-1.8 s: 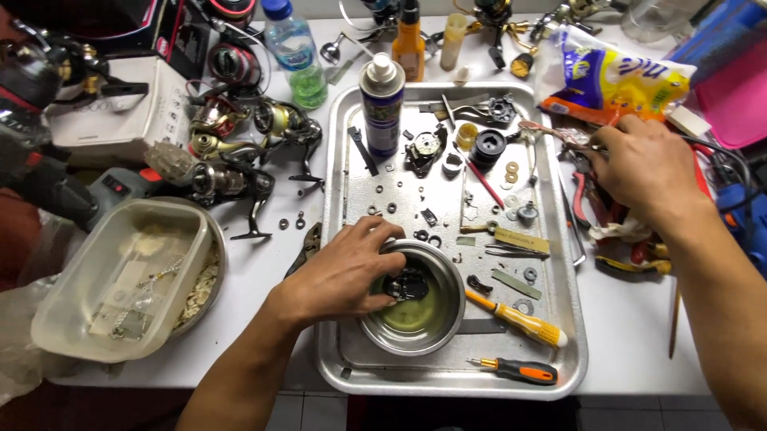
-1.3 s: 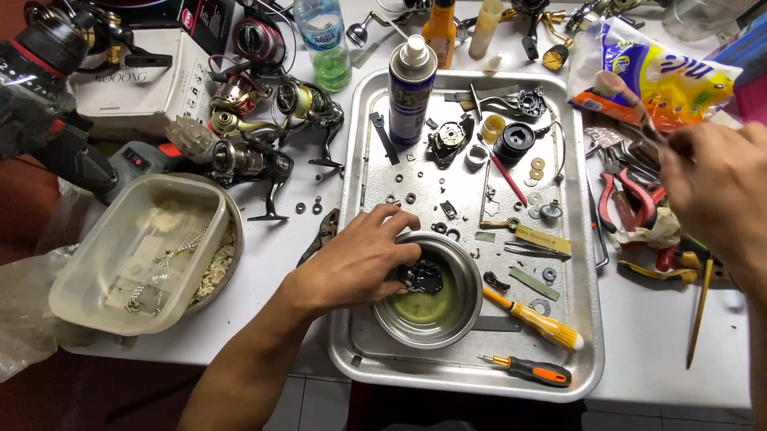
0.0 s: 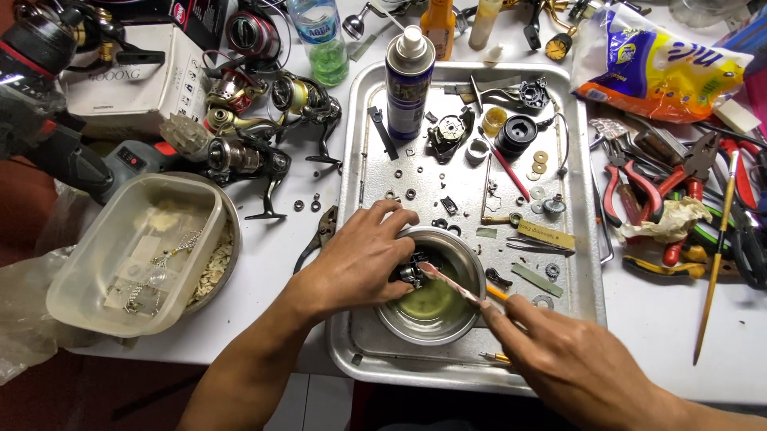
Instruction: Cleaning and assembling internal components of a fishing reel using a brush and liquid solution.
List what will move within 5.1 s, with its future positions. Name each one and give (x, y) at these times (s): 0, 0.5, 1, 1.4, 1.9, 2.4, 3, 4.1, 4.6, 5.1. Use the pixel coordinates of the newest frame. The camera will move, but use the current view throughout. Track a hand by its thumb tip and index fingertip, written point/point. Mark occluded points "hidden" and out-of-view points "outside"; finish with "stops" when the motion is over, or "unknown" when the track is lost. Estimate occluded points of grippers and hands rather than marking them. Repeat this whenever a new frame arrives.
pink and white toothbrush: (472, 297) (475, 295) (473, 292) (482, 284) (482, 286) (482, 290) (475, 290) (476, 295) (473, 299) (471, 292)
right hand: (517, 341)/(487, 304) (522, 336)/(495, 310) (518, 326)/(494, 300) (525, 321)/(505, 291) (519, 315)/(504, 292) (520, 320)/(496, 292) (516, 328)/(490, 299) (516, 334)/(490, 306) (506, 353)/(488, 307) (500, 326)/(487, 304)

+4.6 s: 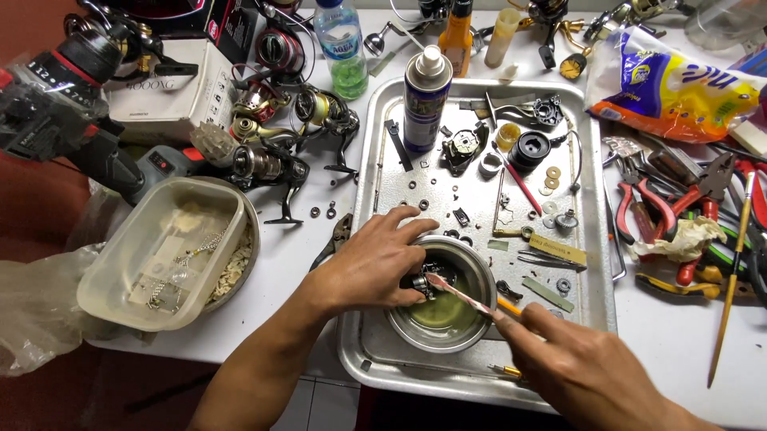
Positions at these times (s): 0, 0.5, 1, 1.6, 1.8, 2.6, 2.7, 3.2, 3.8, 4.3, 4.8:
pink and white toothbrush: (484, 309) (484, 303) (486, 307) (481, 319) (492, 306) (475, 313) (486, 312) (486, 307) (493, 298) (496, 286) (490, 282)
right hand: (516, 365)/(498, 318) (510, 338)/(497, 316) (521, 349)/(500, 318) (520, 358)/(500, 330) (530, 355)/(507, 314) (504, 356)/(483, 316) (514, 352)/(494, 318) (526, 349)/(510, 324) (536, 337)/(514, 309) (544, 309)/(511, 291) (529, 307)/(503, 286)

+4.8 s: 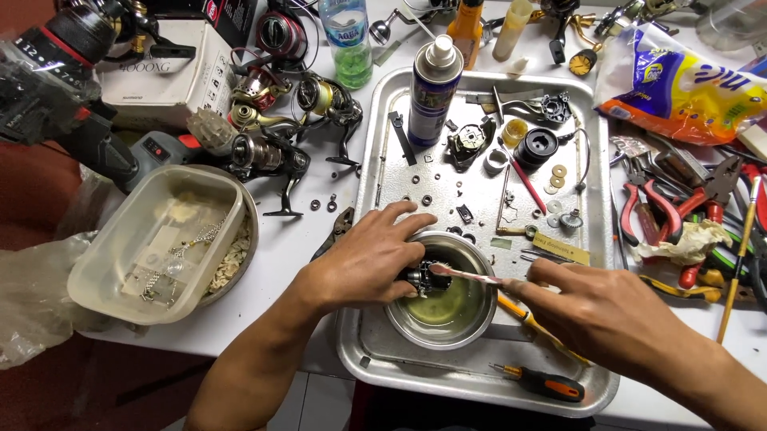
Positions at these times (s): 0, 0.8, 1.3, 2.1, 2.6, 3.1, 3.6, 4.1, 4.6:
pink and white toothbrush: (493, 281) (498, 288) (483, 295) (487, 297) (487, 309) (473, 311) (482, 313) stops
right hand: (532, 308)/(506, 285) (532, 321)/(518, 300) (534, 332)/(499, 301) (529, 337)/(501, 302) (524, 354)/(498, 318) (512, 355)/(488, 321) (516, 361)/(495, 321) (529, 349)/(505, 317) (523, 358)/(502, 324)

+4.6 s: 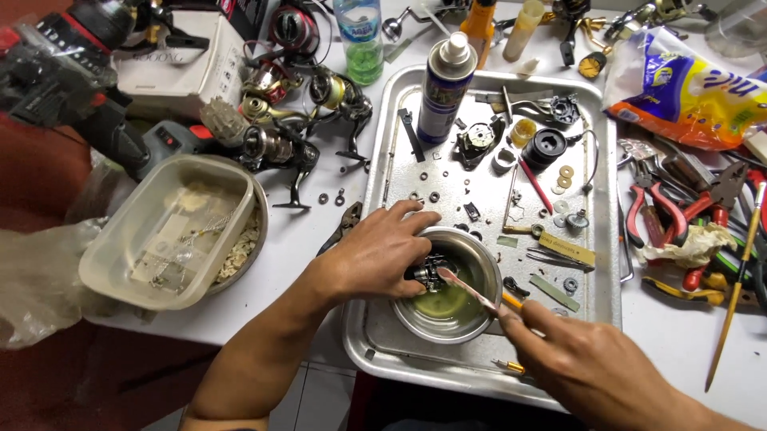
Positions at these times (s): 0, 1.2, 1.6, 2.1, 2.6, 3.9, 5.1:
pink and white toothbrush: (489, 305) (493, 309) (504, 293) (483, 304) (496, 291) (493, 244) (509, 269)
black fishing reel body part: (430, 272) (433, 270) (431, 270) (431, 271) (429, 269) (450, 279) (455, 278)
left hand: (419, 293)/(416, 263) (420, 296)/(415, 265) (420, 296)/(412, 269) (422, 296)/(415, 266) (423, 293)/(413, 266) (426, 304)/(442, 268) (438, 297)/(434, 258)
right hand: (527, 354)/(507, 319) (542, 351)/(514, 318) (537, 335)/(521, 302) (516, 348)/(500, 314) (524, 333)/(512, 299) (495, 306)/(489, 268) (520, 312)/(515, 282)

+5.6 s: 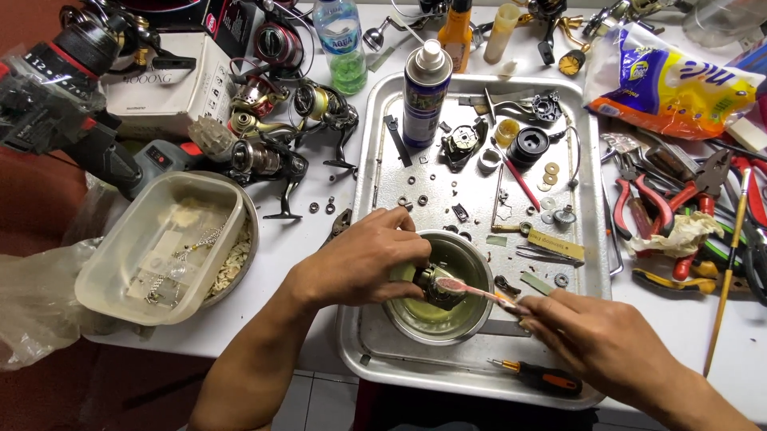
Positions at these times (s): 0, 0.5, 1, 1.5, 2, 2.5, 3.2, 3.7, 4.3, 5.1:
pink and white toothbrush: (497, 300) (498, 288) (496, 270) (496, 262) (499, 276) (478, 280) (502, 266) (519, 268) (488, 285) (485, 292)
black fishing reel body part: (440, 287) (437, 286) (440, 293) (435, 288) (425, 274) (425, 276) (435, 287) (431, 266) stops
left hand: (418, 300)/(412, 268) (413, 296)/(411, 270) (420, 300)/(420, 276) (414, 295)/(408, 272) (412, 289)/(408, 260) (411, 293)/(403, 265) (411, 291)/(409, 269) (418, 261)/(403, 255) (405, 261)/(410, 277) (391, 259)/(402, 272)
right hand: (531, 325)/(520, 309) (543, 300)/(528, 280) (526, 272)/(515, 253) (529, 267)/(518, 247) (529, 277)/(526, 254) (531, 267)/(499, 250) (529, 271)/(521, 254) (553, 278)/(546, 265) (527, 342)/(506, 284) (503, 340)/(491, 288)

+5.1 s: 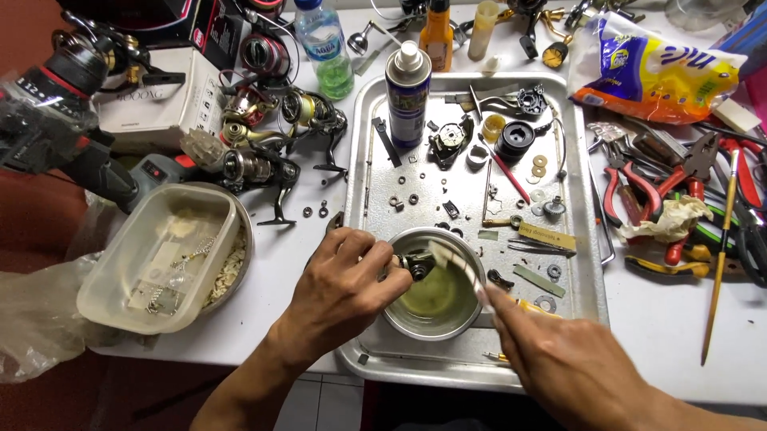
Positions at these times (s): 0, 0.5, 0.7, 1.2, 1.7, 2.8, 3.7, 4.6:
pink and white toothbrush: (478, 287) (471, 291) (475, 283) (454, 238) (454, 239) (497, 262) (499, 258) (499, 283)
black fishing reel body part: (415, 265) (423, 270) (426, 269) (441, 286) (429, 271) (418, 275) (408, 275) (418, 271)
left hand: (381, 259)/(392, 271) (400, 266)/(398, 276) (393, 260)/(399, 277) (420, 269)/(418, 276) (432, 296)/(417, 257) (420, 297)/(423, 256) (412, 297)/(415, 258) (417, 289)/(428, 254)
right hand: (497, 334)/(484, 283) (503, 343)/(484, 286) (510, 341)/(492, 280) (454, 297)/(445, 267) (449, 295)/(442, 283) (524, 278)/(514, 257) (530, 267)/(512, 247) (565, 291)/(522, 270)

